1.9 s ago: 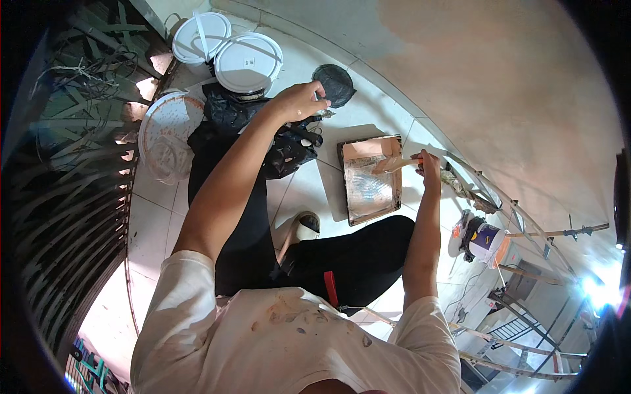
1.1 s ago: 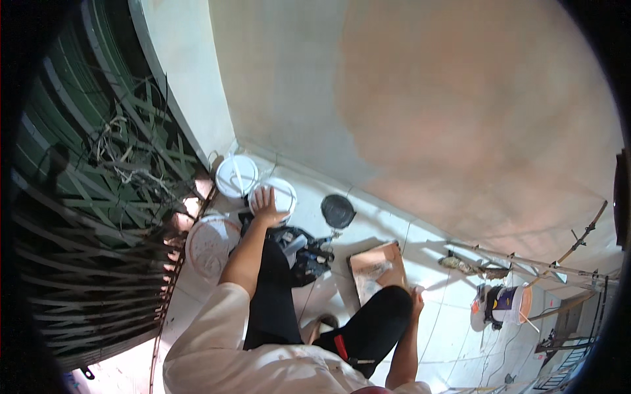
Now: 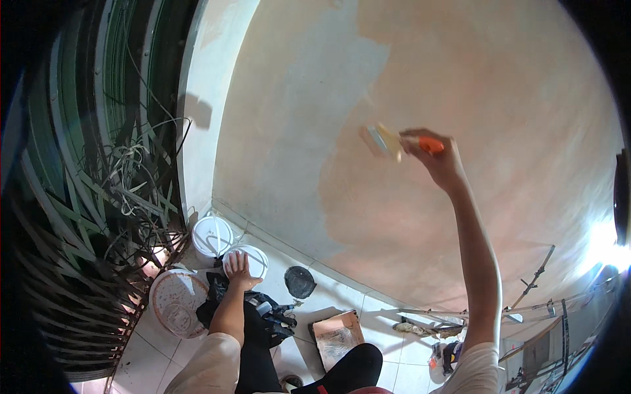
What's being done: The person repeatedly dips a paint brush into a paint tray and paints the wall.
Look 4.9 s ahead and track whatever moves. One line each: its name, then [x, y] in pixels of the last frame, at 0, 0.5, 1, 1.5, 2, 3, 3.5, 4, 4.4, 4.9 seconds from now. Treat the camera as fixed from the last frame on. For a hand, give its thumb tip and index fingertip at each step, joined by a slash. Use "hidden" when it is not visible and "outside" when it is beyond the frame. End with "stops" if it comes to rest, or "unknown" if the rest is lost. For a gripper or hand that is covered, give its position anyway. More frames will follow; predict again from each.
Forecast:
wide paint brush with orange-tipped handle: [388, 144] [377, 75] [325, 139] [399, 29] [383, 61] [369, 9] [368, 78] [326, 102] outside [314, 95]
right hand: [408, 143]/[406, 137] [386, 63]/[390, 61] [326, 139]/[331, 133] [400, 39]/[401, 31] [387, 66]/[385, 59] [368, 28]/[375, 26] [367, 73]/[370, 62] [322, 121]/[325, 119] [370, 3]/[375, 2] [319, 97]/[318, 98]

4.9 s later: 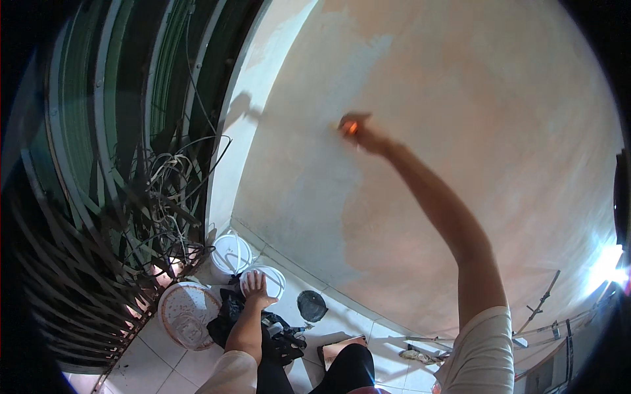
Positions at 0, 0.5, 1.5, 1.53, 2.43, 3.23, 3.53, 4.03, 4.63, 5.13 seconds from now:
wide paint brush with orange-tipped handle: [345, 128] [367, 97] [344, 143] [346, 136] [394, 48] [375, 330] [361, 383] [349, 364] [363, 366] [360, 380]
right hand: [350, 130]/[349, 131] [362, 118]/[362, 115] [349, 160]/[346, 158] [354, 146]/[352, 143] [388, 44]/[390, 42] [390, 331]/[386, 332] [373, 384]/[367, 386] [359, 368]/[353, 369] [373, 372]/[368, 372] [365, 386]/[359, 386]

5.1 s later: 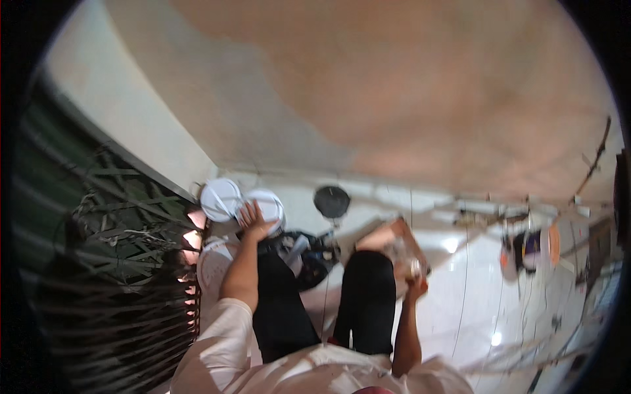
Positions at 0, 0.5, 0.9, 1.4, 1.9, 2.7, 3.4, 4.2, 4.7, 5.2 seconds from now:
wide paint brush with orange-tipped handle: [411, 268] [446, 188] outside [149, 8] outside [161, 29] [165, 35] [173, 36] [206, 75] [373, 186]
left hand: [279, 221]/[253, 200] [285, 218]/[257, 199] [287, 218]/[261, 198] [290, 219]/[263, 201] [288, 218]/[262, 199] [287, 227]/[270, 208] [295, 219]/[291, 226] [286, 218]/[281, 225] [290, 220]/[285, 226] [286, 234]/[285, 238]
right hand: [419, 274]/[412, 276] [471, 194]/[466, 196] outside [153, 2]/outside [162, 14]/[164, 9] [168, 51]/[167, 48] [176, 43]/[171, 42] [168, 37]/[172, 35] [221, 102]/[215, 99] [386, 186]/[383, 186]

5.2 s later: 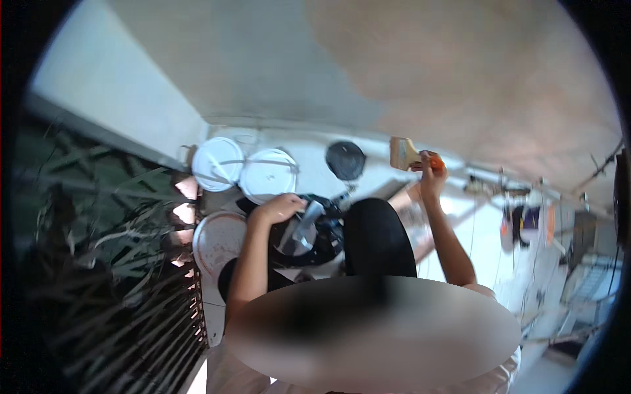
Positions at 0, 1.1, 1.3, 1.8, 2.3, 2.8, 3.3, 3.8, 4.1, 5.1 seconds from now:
wide paint brush with orange-tipped handle: [410, 156] [443, 218] [480, 217] [428, 232] [466, 194] hidden hidden hidden hidden hidden
left hand: [307, 204]/[303, 207] [304, 213]/[296, 202] [300, 216]/[294, 206] [304, 215]/[294, 222] [302, 210]/[297, 212] [311, 186]/[304, 188] [300, 179]/[292, 172] [303, 174]/[294, 162] stops
right hand: [426, 157]/[421, 157] [466, 223]/[458, 223] [504, 218]/[496, 220] [450, 231]/[444, 232] [490, 189]/[486, 191] unknown

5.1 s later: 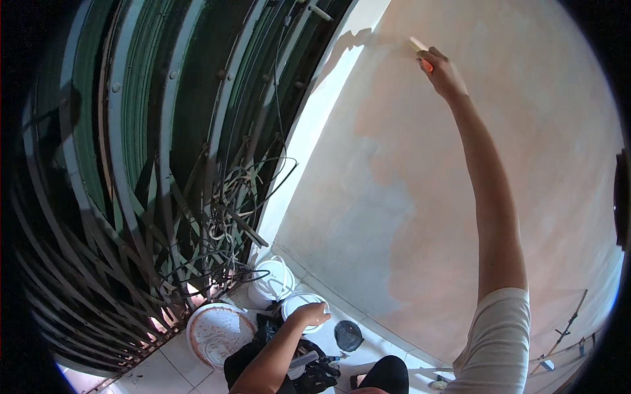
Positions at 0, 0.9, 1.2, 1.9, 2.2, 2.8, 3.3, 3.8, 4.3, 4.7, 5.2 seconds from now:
wide paint brush with orange-tipped handle: [420, 51] [384, 79] [366, 111] [408, 346] outside outside outside [371, 393] outside outside outside
left hand: [331, 316]/[325, 307] [328, 312]/[320, 302] [324, 311]/[315, 300] [337, 323]/[321, 328] [328, 325]/[321, 317] [312, 318]/[314, 299] [310, 317]/[314, 298] [311, 318]/[315, 298] [310, 317]/[313, 298] [313, 317]/[309, 302] [314, 304]/[308, 302]
right hand: [417, 64]/[416, 60] [379, 99]/[379, 97] [369, 118]/[366, 114] [418, 348]/[414, 347] outside outside outside outside outside outside outside

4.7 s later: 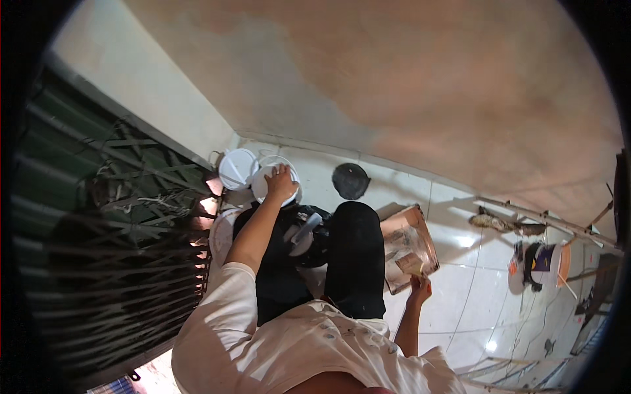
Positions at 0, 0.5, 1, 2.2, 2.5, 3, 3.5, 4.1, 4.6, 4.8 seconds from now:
wide paint brush with orange-tipped handle: [413, 266] [414, 257] [414, 268] [486, 195] [351, 38] hidden outside [116, 15] [129, 5] [118, 23]
left hand: [295, 181]/[284, 167] [285, 168]/[283, 168] [278, 176]/[267, 161] stops
right hand: [426, 275]/[423, 272] [427, 266]/[422, 262] [422, 278]/[416, 273] [497, 230]/[496, 220] [390, 56]/[388, 36] unknown

